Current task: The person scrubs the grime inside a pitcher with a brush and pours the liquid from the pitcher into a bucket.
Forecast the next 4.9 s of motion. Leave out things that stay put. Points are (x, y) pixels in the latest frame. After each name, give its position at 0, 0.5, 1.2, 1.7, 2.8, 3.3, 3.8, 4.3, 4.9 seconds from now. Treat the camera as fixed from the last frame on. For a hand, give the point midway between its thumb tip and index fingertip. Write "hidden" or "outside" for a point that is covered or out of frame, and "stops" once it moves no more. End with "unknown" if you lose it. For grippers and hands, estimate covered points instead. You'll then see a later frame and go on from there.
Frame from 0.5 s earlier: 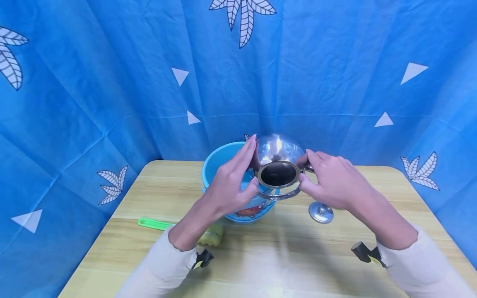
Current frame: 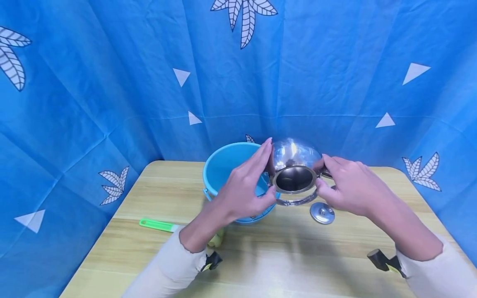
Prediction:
stainless steel pitcher: (295, 166) (307, 177) (315, 190) (318, 202) (313, 225) (311, 229) (308, 233) stops
left hand: (271, 166) (284, 174) (294, 188) (297, 197) (295, 218) (291, 218) stops
right hand: (314, 176) (325, 188) (335, 201) (336, 211) (330, 231) (326, 235) (328, 239) (326, 233) (324, 228)

